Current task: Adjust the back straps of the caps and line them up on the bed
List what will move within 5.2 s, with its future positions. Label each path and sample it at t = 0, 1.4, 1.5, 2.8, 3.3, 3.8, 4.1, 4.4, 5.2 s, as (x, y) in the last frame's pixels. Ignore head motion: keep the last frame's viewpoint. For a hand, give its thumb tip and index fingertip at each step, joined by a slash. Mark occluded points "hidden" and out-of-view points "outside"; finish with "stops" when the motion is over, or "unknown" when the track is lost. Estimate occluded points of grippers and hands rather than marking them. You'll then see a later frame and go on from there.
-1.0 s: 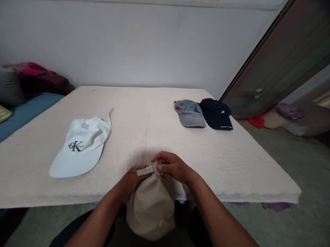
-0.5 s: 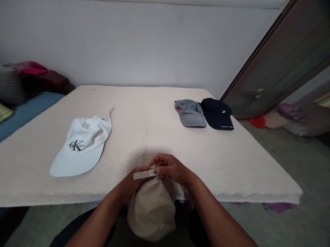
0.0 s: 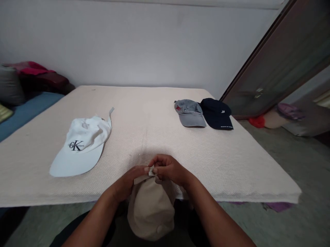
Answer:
beige baseball cap: (151, 207) (156, 205) (155, 205) (154, 205) (153, 190) (161, 184) (154, 171) (149, 157) (157, 127)
left hand: (150, 167)/(156, 174) (149, 168)/(148, 169) (152, 170)/(154, 169) (155, 171)/(158, 172) (136, 150)/(143, 153) (151, 166)/(159, 163) (131, 146)/(140, 146) (117, 140)/(126, 134) (130, 145)/(136, 144)
right hand: (153, 171)/(150, 167) (157, 170)/(154, 165) (157, 171)/(154, 166) (156, 169)/(153, 167) (161, 165)/(157, 164) (178, 141)/(175, 145) (177, 146)/(171, 149) (181, 159)/(172, 153) (180, 134)/(180, 129)

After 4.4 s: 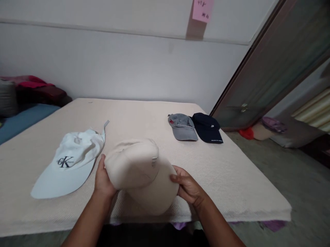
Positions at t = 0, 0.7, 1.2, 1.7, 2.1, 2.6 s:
beige baseball cap: (141, 173) (150, 142) (161, 124) stops
left hand: (109, 156)/(119, 149) (123, 161)/(129, 159) (133, 163)/(136, 161) (112, 160)/(112, 158) (26, 182)/(22, 181) (32, 186)/(27, 184)
right hand: (172, 177)/(163, 169) (172, 149)/(172, 144) (171, 131)/(172, 132) unknown

